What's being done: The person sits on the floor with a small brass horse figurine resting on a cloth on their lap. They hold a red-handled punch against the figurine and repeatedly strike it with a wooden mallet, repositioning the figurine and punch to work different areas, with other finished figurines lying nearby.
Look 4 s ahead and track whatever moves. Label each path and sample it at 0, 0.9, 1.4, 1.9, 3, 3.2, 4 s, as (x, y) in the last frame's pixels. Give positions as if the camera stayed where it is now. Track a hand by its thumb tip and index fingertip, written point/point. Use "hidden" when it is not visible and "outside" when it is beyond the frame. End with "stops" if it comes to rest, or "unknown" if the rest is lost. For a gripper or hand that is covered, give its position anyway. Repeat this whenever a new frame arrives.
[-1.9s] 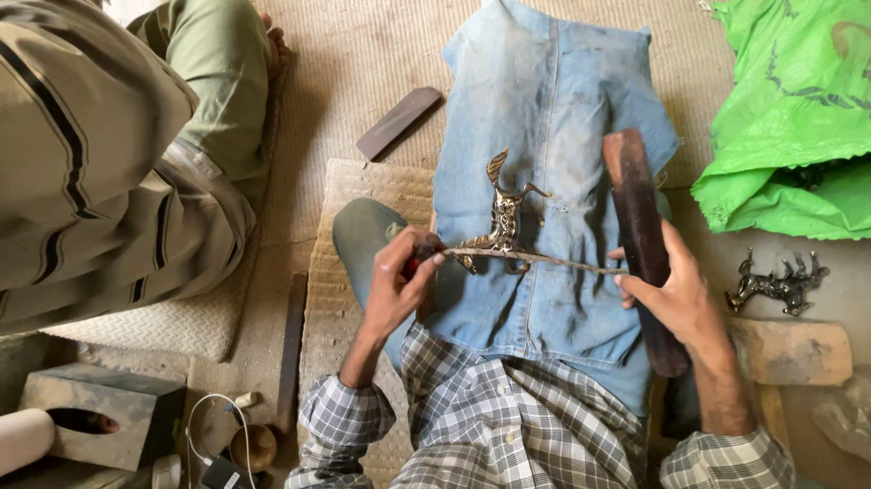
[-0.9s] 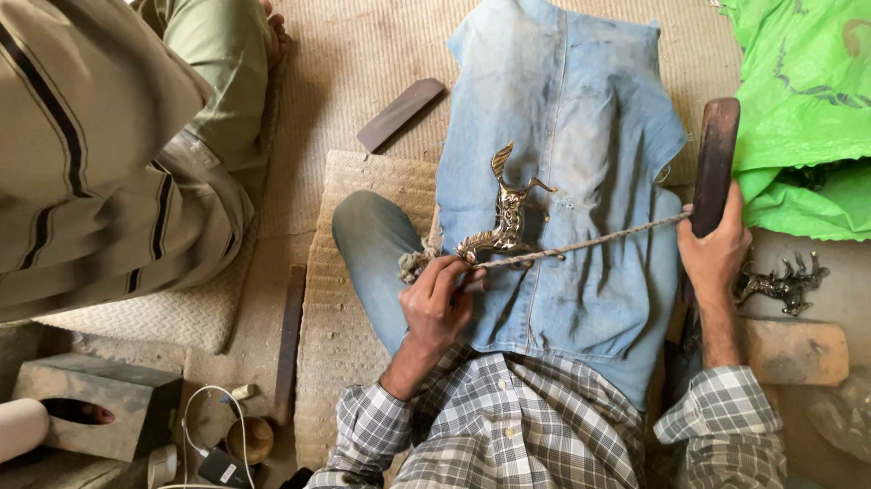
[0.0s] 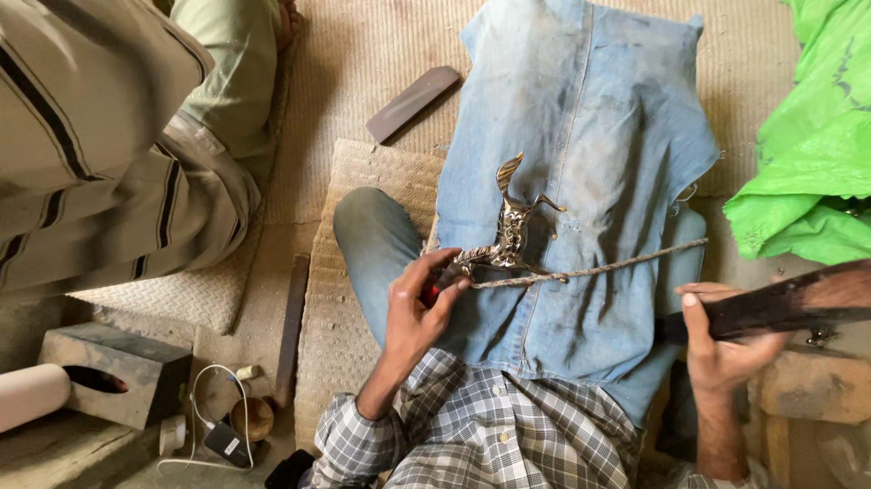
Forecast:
dark wooden mallet stick: (776, 307) (612, 220) (746, 293) (747, 274) (558, 236) (545, 233) (517, 219)
red-handled metal punch: (438, 287) (454, 242) (478, 228) (472, 236) hidden hidden hidden
brass horse figurine: (512, 234) (512, 234) (508, 234) (511, 236) (522, 254) stops
twisted grey cord: (578, 273) (543, 263) (575, 262) stops
left hand: (463, 282)/(453, 247) (469, 252)/(459, 231) (482, 234)/(487, 219) (496, 237)/(462, 212) (491, 272)/(451, 254) (488, 283)/(422, 267) (497, 290)/(459, 268)
right hand: (693, 293)/(764, 276) (597, 267)/(621, 220) (661, 298)/(687, 299) (662, 316)/(704, 289) (636, 284)/(589, 187) (656, 237)/(547, 215) (640, 225)/(526, 204)

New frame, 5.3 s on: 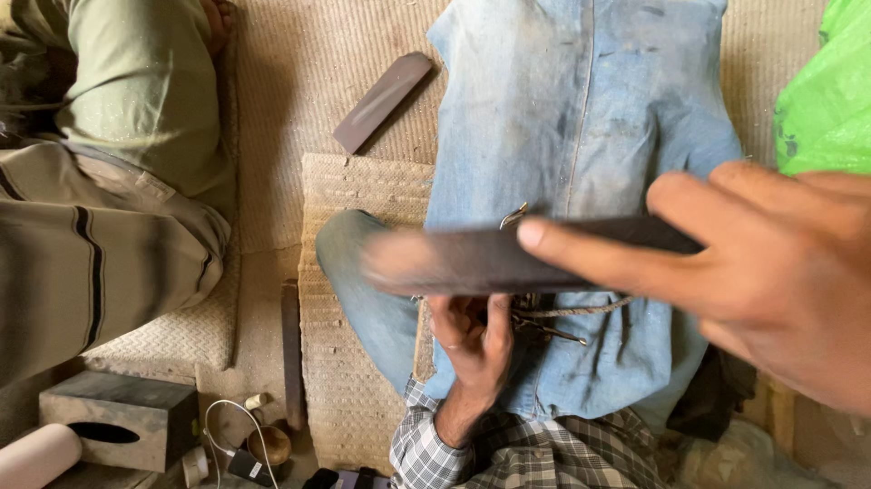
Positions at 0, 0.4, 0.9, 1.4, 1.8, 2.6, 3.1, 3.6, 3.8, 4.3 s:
dark wooden mallet stick: (544, 255) (543, 233) (567, 238) (560, 227) (558, 196) (574, 233) (571, 212) (589, 242) (589, 233) (598, 232)
red-handled metal punch: hidden (479, 279) (493, 282) (498, 278) (500, 279) (508, 280) stops
left hand: (502, 292)/(463, 269) (503, 287)/(462, 259) (510, 284)/(474, 259) (509, 287)/(476, 259) (514, 287)/(478, 256) (523, 291)/(488, 265) (517, 283)/(484, 256) (520, 282)/(488, 258) (520, 282)/(487, 251) (520, 282)/(489, 247)
right hand: (700, 262)/(550, 242) (687, 246)/(549, 219) (714, 242)/(564, 208) (711, 239)/(570, 200) (718, 230)/(588, 151) (692, 271)/(592, 198) (690, 281)/(605, 198) (743, 267)/(603, 206) (739, 262)/(604, 206) (738, 259)/(613, 189)

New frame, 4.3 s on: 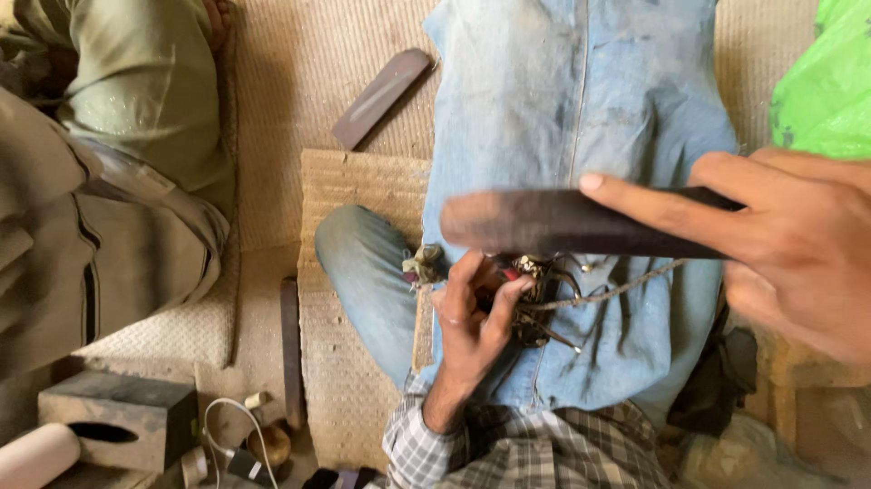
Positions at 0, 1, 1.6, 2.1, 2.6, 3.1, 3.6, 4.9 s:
dark wooden mallet stick: (596, 223) (597, 229) (595, 221) (631, 225) (638, 241) (709, 264) (688, 214) (642, 197)
red-handled metal punch: (508, 273) (509, 270) (508, 265) (429, 255) (448, 194) (493, 239) (501, 256) (513, 258)
twisted grey cord: (588, 299) (588, 299) (588, 299) (544, 305) (539, 284) (613, 299) stops
left hand: (519, 275)/(488, 240) (522, 274)/(500, 245) (521, 271)/(489, 240) (435, 265)/(431, 229) (434, 217)/(452, 181) (512, 259)/(483, 211) (514, 273)/(497, 231) (519, 274)/(516, 235)
right hand: (737, 248)/(610, 179) (735, 255)/(619, 183) (735, 234)/(609, 180) (622, 308)/(629, 250) (612, 289)/(621, 236) (649, 313)/(676, 282) (684, 308)/(730, 199) (721, 284)/(663, 187)

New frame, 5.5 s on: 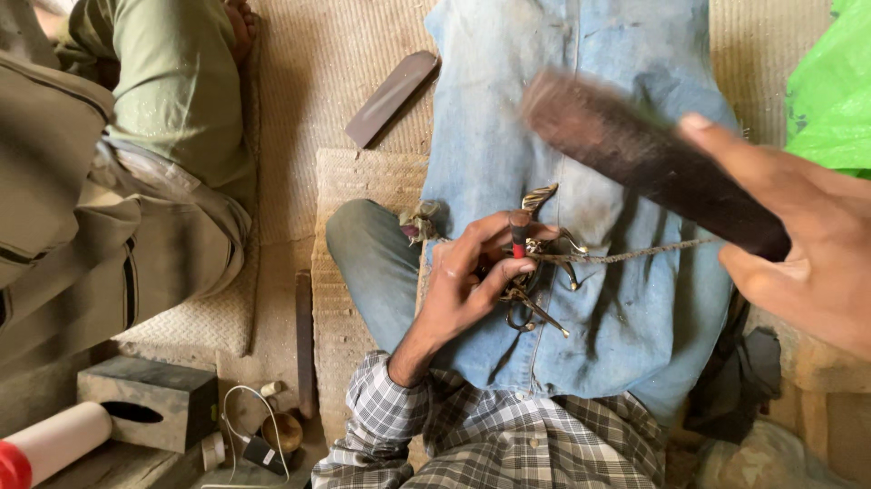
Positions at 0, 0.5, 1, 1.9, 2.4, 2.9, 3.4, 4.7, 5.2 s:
dark wooden mallet stick: (660, 166) (639, 206) (661, 175) (646, 183) (601, 245) (587, 257) (562, 175) (629, 228) (701, 203)
red-handled metal punch: (519, 244) (519, 244) (521, 242) (515, 236) (490, 240) (465, 226) (468, 193) (484, 222) (492, 238)
brass horse figurine: (527, 270) (527, 270) (527, 270) (527, 270) (524, 270) (521, 259) (509, 220) (504, 229) (503, 238)
twisted grey cord: (589, 259) (589, 259) (589, 259) (589, 259) (589, 259) (589, 259) (589, 259) (570, 243) (572, 251)
left hand: (524, 261)/(521, 218) (526, 260)/(524, 211) (527, 261)/(526, 215) (529, 258)/(517, 201) (510, 257)/(486, 208) (486, 248)/(463, 197) (486, 214)/(467, 157) (499, 235)/(476, 197) (501, 246)/(489, 213)
right hand: (731, 252)/(673, 155) (742, 249)/(672, 160) (749, 254)/(669, 167) (748, 228)/(666, 140) (608, 319)/(625, 217) (566, 311)/(581, 252) (559, 241)/(580, 185) (588, 277)/(610, 216) (658, 298)/(719, 186)

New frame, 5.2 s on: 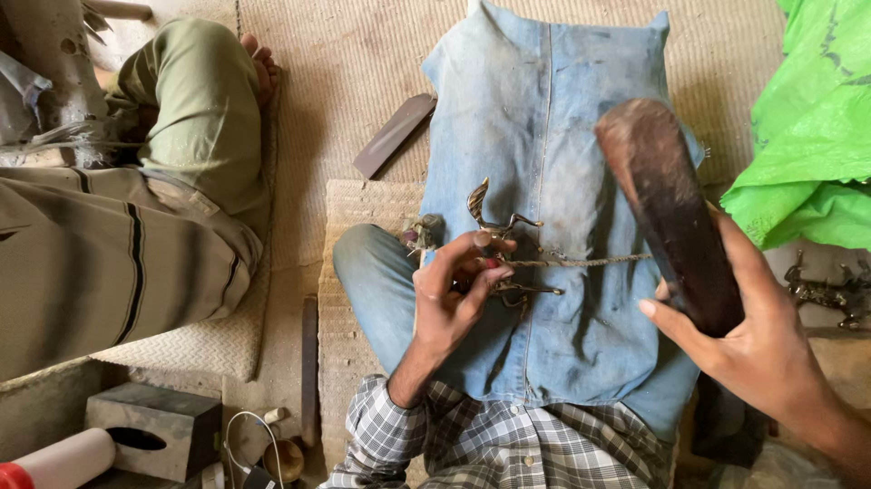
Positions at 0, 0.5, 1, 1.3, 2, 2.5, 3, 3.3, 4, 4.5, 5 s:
dark wooden mallet stick: (678, 220) (620, 219) (609, 223) (605, 235) (616, 211) (613, 231) (615, 238) (620, 229) (746, 286) (742, 304) (692, 325)
red-handled metal punch: (487, 258) (497, 260) (497, 260) (497, 262) (500, 262) (499, 262) (500, 267) (499, 265) (477, 255) (529, 272) (536, 278)
brass horse figurine: (495, 254) (498, 265) (498, 265) (498, 265) (498, 265) (498, 265) (498, 265) (498, 265) (498, 265) (499, 247) (504, 237)
left hand: (497, 266)/(484, 234) (502, 272)/(493, 241) (506, 273)/(494, 238) (506, 270)/(493, 235) (509, 275)/(501, 236) (508, 275)/(503, 236) (509, 274)/(500, 237) (510, 274)/(501, 247) (488, 269)/(477, 229) (518, 291)/(542, 253) (495, 269)/(559, 266)
right hand: (646, 311)/(692, 204) (670, 283)/(661, 195) (698, 283)/(626, 207) (701, 281)/(630, 199) (716, 267)/(632, 201) (710, 271)/(628, 192) (716, 271)/(633, 196) (730, 266)/(640, 196) (677, 310)/(710, 306) (669, 351)/(697, 353) (658, 364)/(725, 336)

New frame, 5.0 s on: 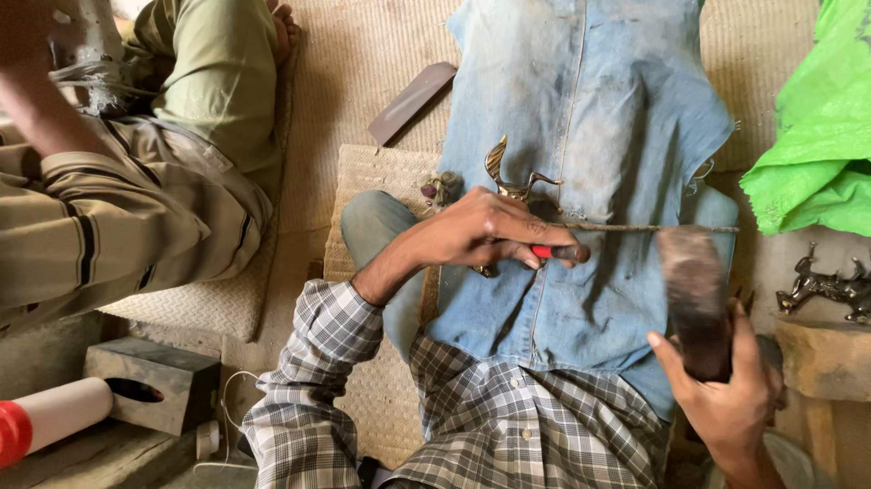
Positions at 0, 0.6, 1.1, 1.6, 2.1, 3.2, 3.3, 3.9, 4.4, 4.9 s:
dark wooden mallet stick: (700, 310) (676, 283) (712, 284) (673, 283) (698, 271) (705, 252) (693, 250) (663, 237) (709, 229) (671, 240)
red-handled metal punch: (547, 251) (552, 250) (554, 250) (552, 251) (552, 237) (549, 226) (552, 228) stops
left hand: (505, 242)/(572, 238) (507, 243)/(580, 235) (509, 244)/(585, 235) (506, 243)/(584, 235) (537, 249)/(575, 208) (543, 246)/(569, 199) (539, 241)/(570, 199) (539, 242)/(572, 200) (541, 246)/(575, 203) (546, 247)/(576, 205)
right hand: (662, 348)/(733, 321) (690, 329)/(706, 284) (702, 330)/(758, 273) (722, 328)/(719, 272) (723, 311)/(750, 259) (701, 289)/(751, 247) (706, 291)/(748, 246) (709, 282)/(699, 220) (707, 289)/(751, 201) (720, 288)/(711, 218)

